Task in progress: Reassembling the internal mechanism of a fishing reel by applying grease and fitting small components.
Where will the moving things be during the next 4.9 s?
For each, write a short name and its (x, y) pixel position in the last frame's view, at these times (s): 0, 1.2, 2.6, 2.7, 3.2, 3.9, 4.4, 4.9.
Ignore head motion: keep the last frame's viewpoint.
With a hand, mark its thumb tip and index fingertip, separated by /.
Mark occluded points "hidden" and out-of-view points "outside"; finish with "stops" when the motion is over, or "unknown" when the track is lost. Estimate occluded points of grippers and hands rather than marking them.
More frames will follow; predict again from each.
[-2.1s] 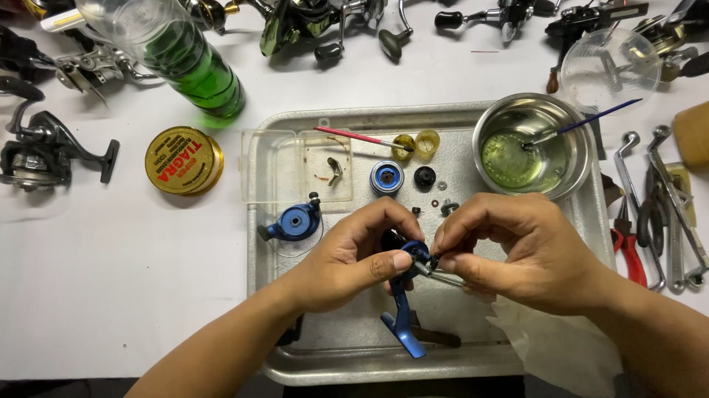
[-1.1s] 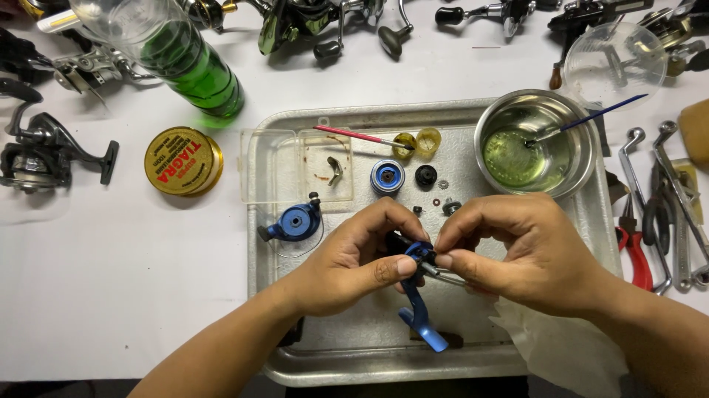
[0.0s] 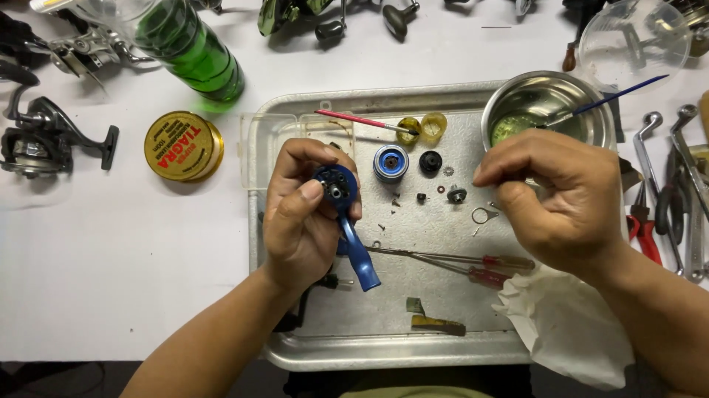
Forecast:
blue fishing reel body: (342, 208) (340, 218) (370, 235) (380, 237) (405, 251) (408, 260) (407, 260) (402, 256)
tiny metal screw: hidden hidden (426, 219) (451, 225) (452, 236) (438, 248) stops
left hand: (315, 187)/(327, 165) (320, 196)/(335, 173) (358, 213)/(376, 185) (370, 218)/(389, 189) (408, 241)/(432, 217) (416, 254)/(435, 236) (417, 257)/(436, 239) (417, 255)/(437, 243)
right hand: (506, 179)/(482, 187) (437, 203)/(434, 192) (423, 222)/(433, 215) (442, 229)/(452, 226) (452, 248)/(459, 238) (436, 265)/(442, 250) (438, 264)/(440, 248) (444, 252)/(440, 248)

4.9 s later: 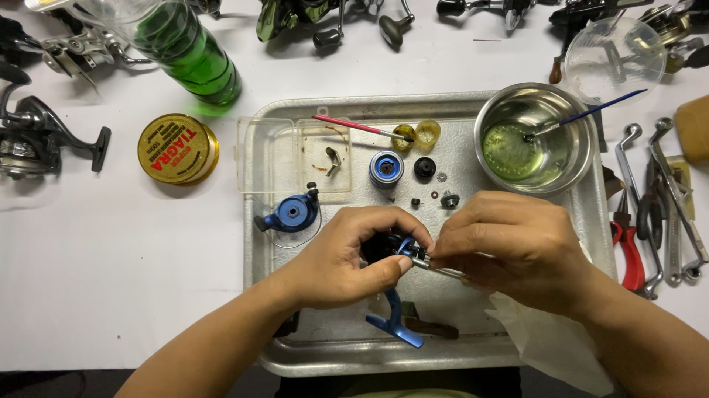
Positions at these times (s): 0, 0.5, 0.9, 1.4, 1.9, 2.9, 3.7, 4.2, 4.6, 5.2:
blue fishing reel body: (397, 261) (394, 259) (392, 258) (392, 260) (385, 261) (389, 253) stops
crumpled white tissue: (552, 344) (552, 344) (552, 344) (552, 344) (552, 344) (599, 292) (694, 255) (595, 309) (549, 319) (537, 342)
left hand: (411, 260)/(430, 248) (408, 258)/(426, 248) (406, 257)/(425, 247) (407, 259)/(426, 252) (404, 253)/(421, 246) (398, 236)/(410, 228) (398, 236)/(414, 227) (393, 231)/(410, 223) (396, 234)/(412, 224) (397, 239)/(415, 229)
right hand: (437, 257)/(433, 254) (432, 257)/(432, 246) (422, 257)/(431, 247) (431, 258)/(434, 248) (430, 260)/(437, 238) (638, 313)/(641, 294) outside (616, 321)/(610, 294) (534, 326)/(533, 317) (488, 294)/(501, 279)

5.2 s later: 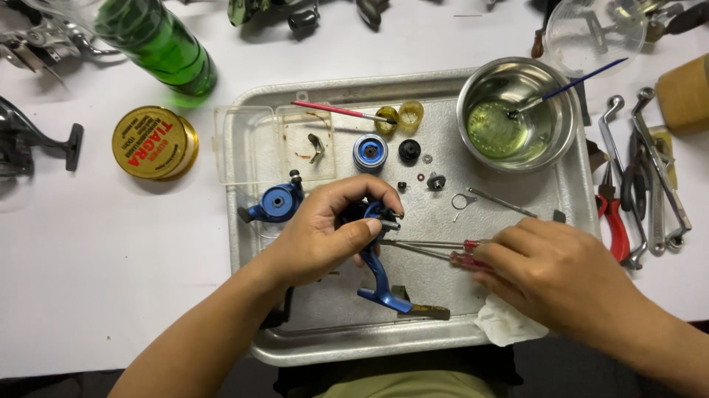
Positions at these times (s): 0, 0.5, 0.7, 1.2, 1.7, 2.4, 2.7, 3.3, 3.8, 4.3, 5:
blue fishing reel body: (371, 237) (366, 238) (365, 237) (369, 239) (368, 239) (373, 238) (372, 237) (374, 236) (372, 234) (354, 217) (353, 221)
screwdriver with red handle: (454, 260) (474, 266) (533, 251) (563, 249) (539, 251) (535, 246) (528, 247) (528, 246) (521, 244) (505, 244) (453, 276)
left hand: (379, 222)/(399, 211) (377, 226)/(399, 212) (379, 227)/(399, 213) (381, 228)/(401, 216) (381, 229)/(401, 217) (382, 232)/(400, 218) (382, 232)/(400, 216) (387, 237)/(401, 219) (386, 234)/(398, 215) (364, 210)/(379, 191) (360, 211)/(377, 193)
right hand: (476, 273)/(488, 258) (493, 279)/(497, 259) (561, 262)/(545, 239) (563, 263)/(567, 235) (538, 266)/(556, 234) (528, 262)/(538, 243) (519, 263)/(540, 237) (518, 260)/(540, 236) (521, 253)/(536, 237) (512, 252)/(518, 233) (476, 252)/(481, 237)

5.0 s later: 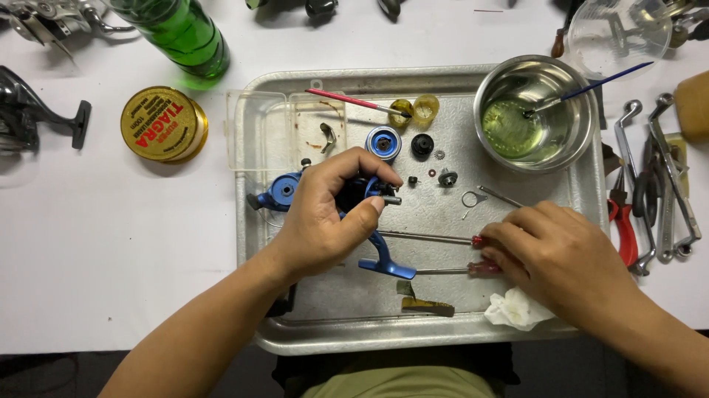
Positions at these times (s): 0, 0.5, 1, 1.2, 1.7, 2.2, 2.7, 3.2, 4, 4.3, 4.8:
blue fishing reel body: (368, 212) (367, 212) (372, 220) (373, 220) (373, 221) (377, 226) (382, 231) (384, 232) (390, 237) (385, 233) (382, 231)
screwdriver with clear yellowish handle: (474, 241) (585, 227) (619, 249) (619, 249) (615, 250) (614, 247) (602, 245) (585, 252) (579, 243) (570, 253) (555, 255)
left hand: (376, 202)/(394, 185) (372, 203)/(392, 185) (382, 213)/(402, 197) (383, 215)/(402, 197) (384, 218)/(404, 200) (388, 227)/(402, 209) (393, 235)/(405, 216) (393, 238)/(404, 216) stops
right hand: (486, 251)/(491, 236) (602, 235)/(593, 221) (622, 268)/(637, 229) (621, 267)/(634, 232) (617, 267)/(633, 233) (616, 255)/(626, 233) (599, 258)/(605, 237) (597, 257)/(592, 257) (579, 250)/(576, 235) (571, 263)/(557, 245) (549, 272)/(535, 247)

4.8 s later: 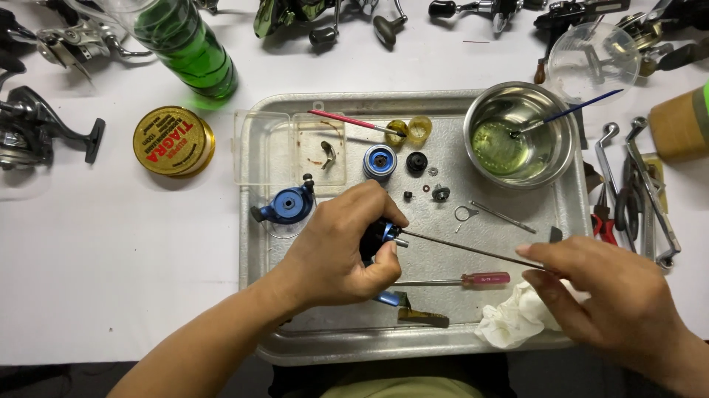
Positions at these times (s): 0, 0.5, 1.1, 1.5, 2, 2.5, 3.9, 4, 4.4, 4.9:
blue fishing reel body: (379, 241) (381, 245) (352, 209) (364, 208) (393, 199) (485, 135) (458, 158) (457, 157) (441, 189) (419, 194)
crumpled white tissue: (521, 314) (521, 314) (521, 314) (521, 314) (521, 314) (521, 314) (509, 323) (512, 320) (470, 303) (470, 303)
screwdriver with clear yellowish handle: (542, 266) (511, 265) (474, 252) (480, 251) stops
left hand: (388, 251)/(398, 232) (387, 252)/(396, 233) (351, 185)/(362, 172) (359, 188)/(366, 171) (364, 197)/(368, 161) (516, 301)/(503, 270) (531, 334)/(521, 294) (522, 331)/(515, 297) (391, 188)/(410, 177) (393, 183)/(421, 179)
right hand: (536, 281)/(522, 258) (526, 277)/(509, 261) (483, 260)/(476, 246) (475, 270)/(462, 232) (446, 220)/(443, 207) (552, 166)/(554, 149) (526, 177)/(523, 156) (526, 177)/(523, 158) (514, 203)/(511, 183) (493, 211)/(501, 167)

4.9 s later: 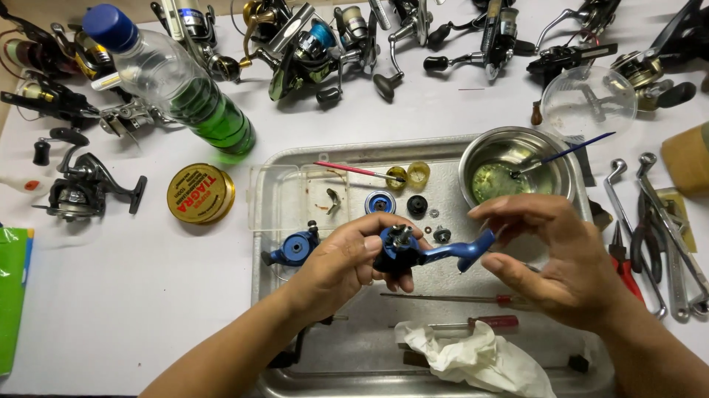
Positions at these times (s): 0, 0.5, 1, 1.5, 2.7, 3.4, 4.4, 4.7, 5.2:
blue fishing reel body: (410, 252) (365, 213) (354, 213) (360, 229) (356, 223) (357, 226) (373, 241) (378, 251) (381, 255)
crumpled white tissue: (476, 358) (472, 370) (516, 350) (505, 326) (474, 338) stops
small black bushing: (410, 240) (410, 240) (410, 240) (410, 240) (410, 240) hidden (440, 262) (415, 275) (409, 280)
left hand: (381, 244)/(414, 235) (334, 233)/(367, 203) (327, 233)/(356, 200) (336, 252)/(364, 218) (349, 252)/(354, 214) (349, 253)/(357, 215) (384, 278)/(370, 235) (391, 285)/(373, 248) (393, 287)/(377, 254)
right hand: (491, 266)/(496, 221) (488, 366)/(490, 364) (561, 359)/(560, 362) (535, 365)/(526, 341) (428, 232)/(421, 238) (429, 228)/(423, 233) (434, 270)/(444, 256) (409, 282)/(418, 267) (403, 284)/(416, 271)

